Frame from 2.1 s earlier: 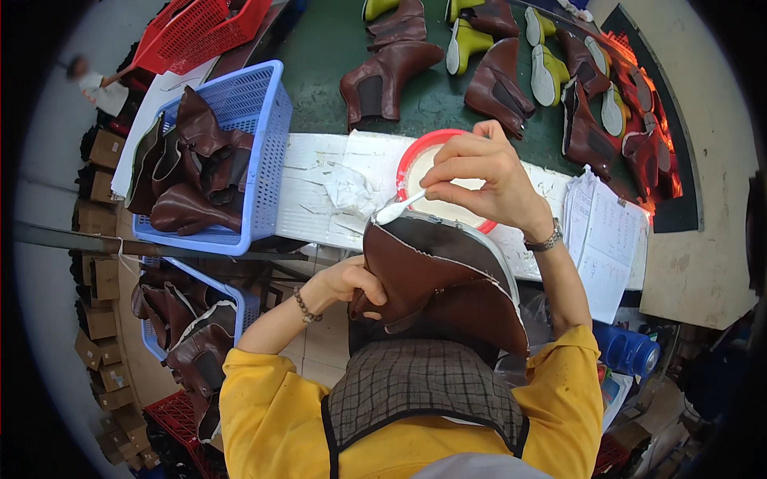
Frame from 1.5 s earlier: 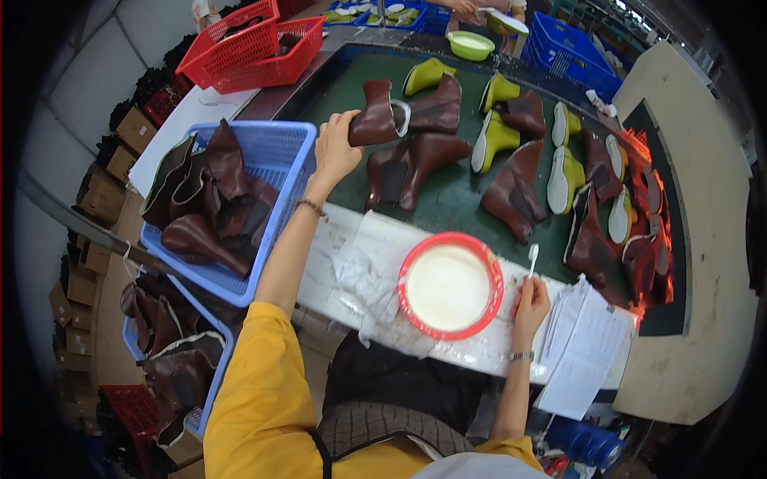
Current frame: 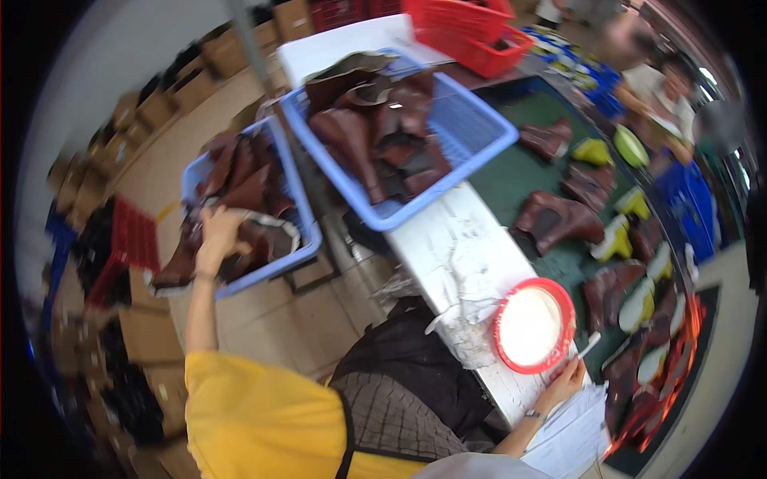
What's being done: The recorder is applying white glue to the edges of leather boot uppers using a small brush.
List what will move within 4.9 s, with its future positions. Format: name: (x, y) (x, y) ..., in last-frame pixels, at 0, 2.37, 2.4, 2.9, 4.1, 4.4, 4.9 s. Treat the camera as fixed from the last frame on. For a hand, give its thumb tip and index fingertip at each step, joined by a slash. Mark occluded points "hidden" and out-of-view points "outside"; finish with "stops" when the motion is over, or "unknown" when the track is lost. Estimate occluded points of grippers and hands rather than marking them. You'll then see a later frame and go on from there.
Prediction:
small white glue brush: (584, 351) (555, 332) (555, 335) (554, 345) (532, 337) (509, 344) (550, 345)
brown leather boot upper: (254, 239) (510, 267) (509, 263) (489, 250) (543, 283) (547, 272) (476, 285)
left hand: (245, 252)/(245, 225) (513, 258)/(515, 239) (515, 254)/(517, 230) (432, 277)/(479, 228) (490, 288)/(518, 265) (501, 278)/(526, 251) (410, 257)/(429, 252)
right hand: (578, 359)/(575, 355) (551, 352)/(558, 345) (554, 353)/(560, 347) (557, 361)/(560, 359) (540, 353)/(551, 347) (519, 360)/(531, 352) (557, 359)/(563, 355)

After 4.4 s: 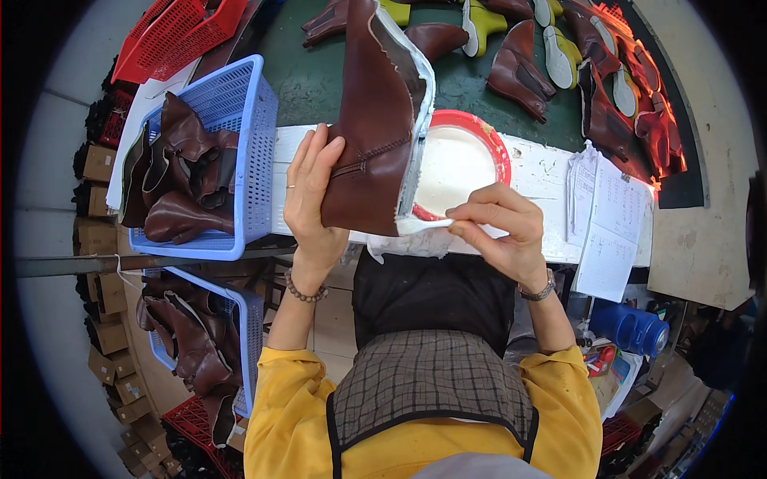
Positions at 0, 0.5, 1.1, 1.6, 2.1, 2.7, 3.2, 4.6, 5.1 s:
small white glue brush: (429, 224) (488, 171) (474, 190) (474, 189) (487, 165) (457, 172) (427, 160) (514, 128) (512, 129)
brown leather boot upper: (378, 132) (343, 209) (351, 220) (343, 220) (363, 221) (402, 235) (419, 255) (349, 65) (349, 65)
left hand: (354, 179)/(336, 139) (284, 244)/(292, 223) (290, 251)/(297, 213) (284, 248)/(281, 202) (298, 248)/(313, 211) (336, 259)/(360, 236) (355, 267)/(385, 233) (216, 139)/(188, 132) unknown
right hand: (457, 225)/(458, 210) (509, 175)/(511, 167) (498, 195)/(499, 182) (492, 194)/(495, 180) (510, 176)/(511, 167) (487, 176)/(485, 163) (454, 162)/(450, 148) (518, 147)/(513, 149) (514, 150)/(512, 152)

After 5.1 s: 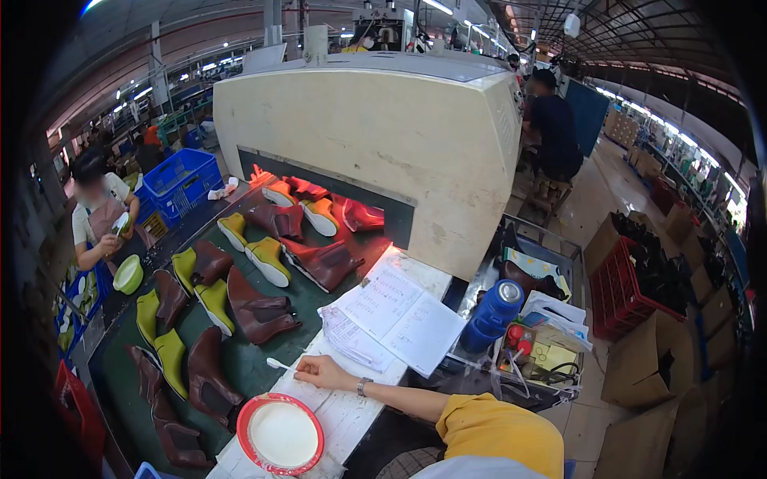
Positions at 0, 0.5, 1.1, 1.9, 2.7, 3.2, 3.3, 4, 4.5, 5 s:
small white glue brush: (282, 365) (243, 357) (239, 442) (258, 393) (301, 386) (277, 423) (269, 428) (252, 449) (300, 407) (298, 400)
brown leather boot upper: hidden (179, 466) outside (276, 454) outside outside outside outside outside outside
right hand: (297, 374)/(299, 374) (256, 395)/(247, 374) (261, 456)/(265, 446) (283, 425)/(283, 415) (318, 384)/(315, 376) (290, 412)/(279, 408) (282, 415)/(272, 411) (263, 429)/(252, 428) (310, 399)/(310, 395) (312, 396)/(311, 391)

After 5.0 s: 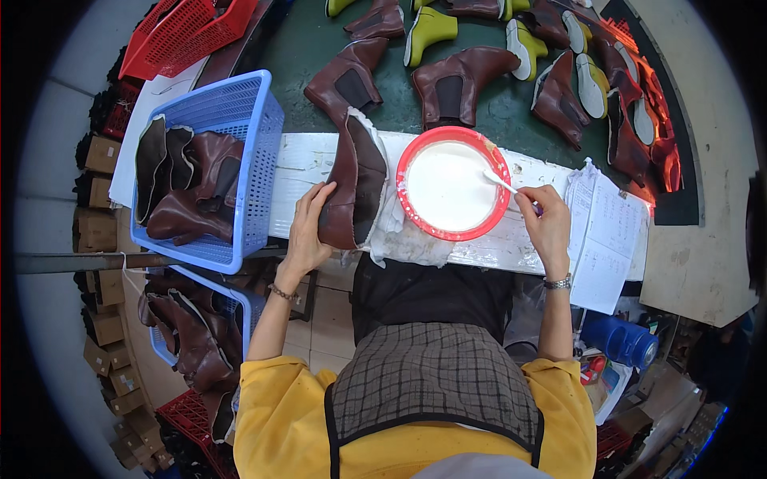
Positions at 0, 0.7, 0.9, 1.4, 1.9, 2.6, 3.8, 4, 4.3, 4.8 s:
small white glue brush: (503, 183) (496, 132) (483, 160) (440, 232) (484, 174) (466, 173) (453, 178) (421, 182) (525, 120) (537, 150)
brown leather boot upper: (356, 182) (405, 200) (399, 172) (390, 119) (352, 204) (380, 223) (416, 242) (438, 266) (407, 187) (309, 33)
left hand: (345, 237)/(332, 183) (373, 263)/(367, 242) (378, 238)/(366, 207) (377, 173)/(360, 143) (302, 255)/(313, 218) (303, 275)/(313, 223) (343, 285)/(384, 238) (376, 296)/(417, 241) (354, 254)/(380, 213) (309, 49)/(310, 40)
right hand: (519, 197)/(521, 193) (513, 149)/(516, 139) (505, 171)/(510, 157) (465, 238)/(467, 225) (503, 186)/(505, 175) (489, 180)/(490, 168) (482, 175)/(482, 162) (451, 178)/(447, 163) (537, 134)/(530, 131) (537, 169)/(532, 169)

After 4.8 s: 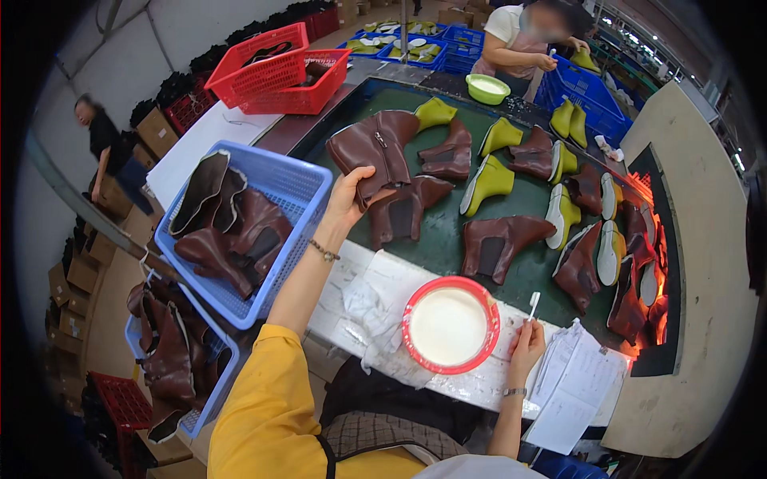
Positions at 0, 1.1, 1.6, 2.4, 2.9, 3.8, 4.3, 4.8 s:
small white glue brush: (533, 307) (536, 306) (534, 308) (486, 334) (469, 328) (487, 330) (442, 330) (464, 331)
brown leather boot upper: (168, 353) (168, 353) (166, 342) (367, 347) (380, 353) (357, 284) (393, 291) (416, 285)
left hand: (371, 169)/(374, 159) (219, 246)/(205, 226) (179, 348)/(154, 326) (370, 328)/(379, 305) (397, 334)/(401, 323) (329, 325)/(341, 276) (361, 339)/(367, 306) (387, 336)/(387, 300)
right hand: (529, 323)/(524, 323) (532, 319)/(527, 317) (530, 325)/(525, 324) (502, 342)/(503, 338) (482, 338)/(488, 330) (503, 343)/(507, 337) (465, 344)/(467, 337) (478, 342)/(487, 331)

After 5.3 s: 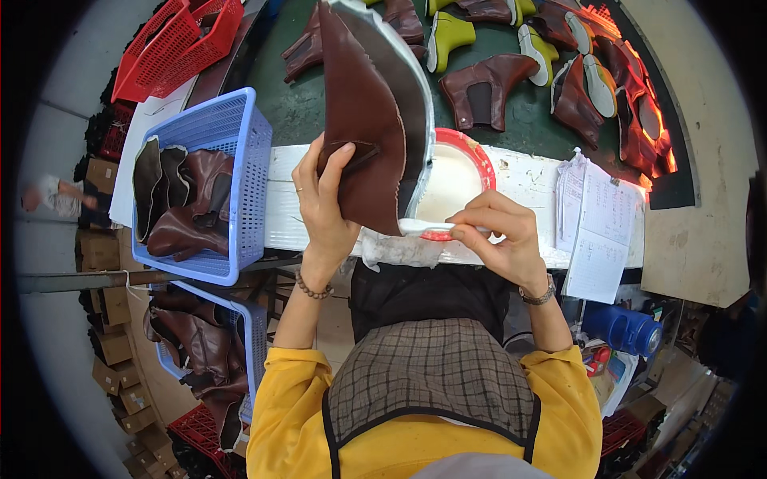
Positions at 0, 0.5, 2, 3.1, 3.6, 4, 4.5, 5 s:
small white glue brush: (429, 226) (457, 174) (524, 124) (537, 154) (538, 149) (539, 123) (528, 124) (528, 124)
brown leather boot upper: (375, 122) (343, 219) (314, 161) (297, 68) (303, 81) (281, 95) (280, 84) (282, 85)
left hand: (363, 182)/(341, 145) (287, 275)/(299, 244) (303, 227)/(312, 198) (304, 94)/(302, 92) (310, 109)/(286, 118) (291, 92)/(295, 89) (309, 119)/(311, 124) (300, 127)/(309, 100)
right hand: (460, 228)/(461, 216) (481, 182)/(482, 171) (525, 143)/(517, 145) (529, 169)/(529, 174) (529, 161)/(529, 166) (526, 139)/(528, 140) (519, 139)/(523, 139) (518, 138)/(523, 139)

